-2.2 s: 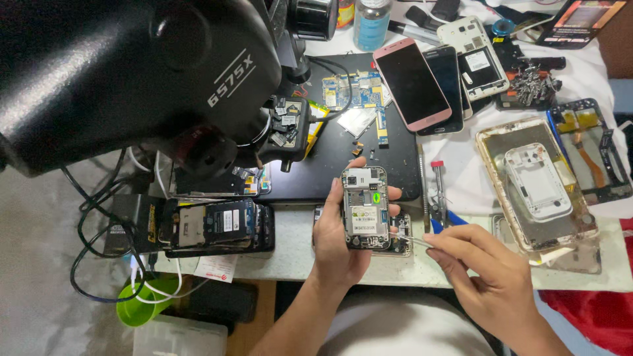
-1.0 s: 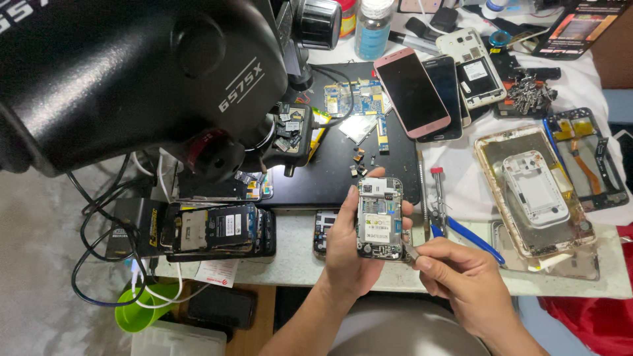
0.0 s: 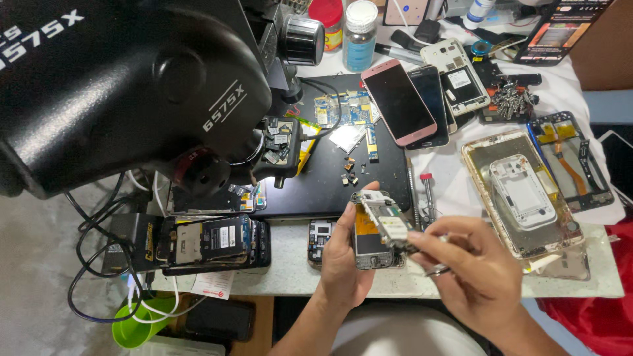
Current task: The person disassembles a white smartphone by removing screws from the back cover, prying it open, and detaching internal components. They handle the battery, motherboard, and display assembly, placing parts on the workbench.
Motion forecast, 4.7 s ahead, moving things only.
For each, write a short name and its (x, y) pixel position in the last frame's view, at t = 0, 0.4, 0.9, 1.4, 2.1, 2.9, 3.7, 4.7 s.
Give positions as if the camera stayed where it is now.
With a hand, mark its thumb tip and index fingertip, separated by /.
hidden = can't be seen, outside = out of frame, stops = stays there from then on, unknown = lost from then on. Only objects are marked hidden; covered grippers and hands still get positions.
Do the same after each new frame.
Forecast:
teal-backed phone motherboard: (386, 220) (430, 176) (435, 169) (445, 183) (413, 209) (388, 227) (407, 267) (434, 317)
phone display assembly with orange film: (371, 237) (382, 235) (377, 239) (378, 231) (381, 223) (408, 211) (398, 221) (205, 223)
metal tweezers: (438, 269) (514, 178) (512, 161) (522, 186) (475, 229) (463, 241) (480, 228) (231, 200)
left hand: (350, 203)/(377, 184) (356, 204)/(396, 191) (352, 206)/(390, 195) (348, 206)/(380, 189) (371, 213)/(373, 185) (354, 205)/(375, 183) (391, 232)/(402, 212) (433, 306)/(452, 269)
right hand: (431, 255)/(418, 233) (475, 167)/(472, 166) (478, 160)/(473, 162) (492, 188)/(493, 189) (450, 237)/(456, 232) (430, 245)/(434, 247) (446, 237)/(440, 217) (243, 210)/(245, 201)

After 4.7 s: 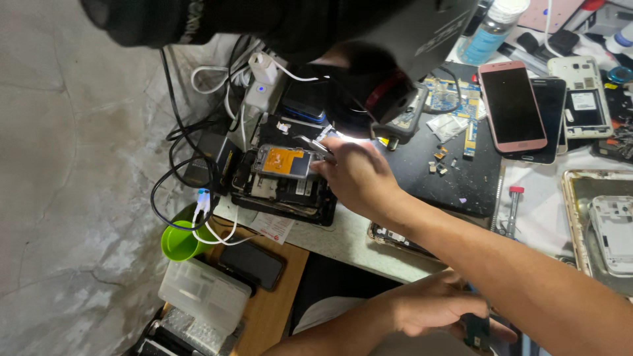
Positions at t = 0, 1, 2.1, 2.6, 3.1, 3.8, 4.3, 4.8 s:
teal-backed phone motherboard: (476, 326) (492, 210) (499, 156) (497, 160) (471, 158) (474, 166) (475, 168) (481, 169)
phone display assembly with orange film: (285, 162) (297, 152) stops
metal tweezers: (315, 147) outside outside stops
red-capped precision screwdriver: (512, 212) (512, 212) (512, 212) (551, 200) (566, 211) (557, 222) (536, 237) (593, 240)
left hand: (481, 315)/(508, 287) (484, 207)/(487, 162) (487, 156)/(489, 121) (484, 158)/(496, 118) (494, 162)/(507, 132) (486, 133)/(506, 139) (493, 138)/(508, 141) (497, 145)/(513, 145)
right hand: (319, 162)/(321, 155) (493, 237)/(502, 216) (541, 213)/(548, 194) (533, 201)/(538, 204) (543, 213)/(552, 210) (530, 220)/(525, 224) (515, 235)/(520, 230) (535, 232)/(539, 226)

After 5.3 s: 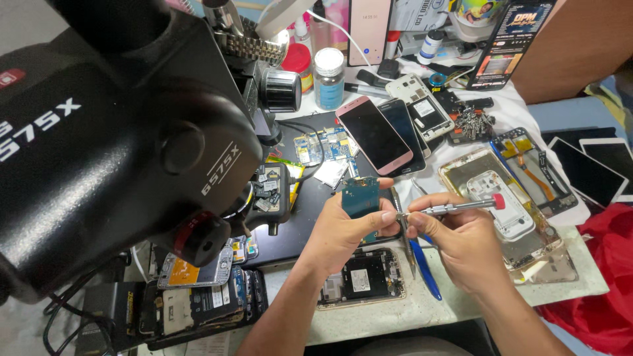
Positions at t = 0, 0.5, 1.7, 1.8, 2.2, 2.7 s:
red-capped precision screwdriver: (455, 208) (453, 201) (425, 188) (424, 188) (423, 186) (399, 184)
left hand: (389, 214)/(390, 184) (387, 207)/(379, 174) (347, 178)/(378, 170) stops
right hand: (415, 216)/(412, 207) (437, 205)/(447, 190) (416, 192)/(445, 169) (414, 191)/(443, 171) (410, 191)/(431, 173) (408, 193)/(410, 180)

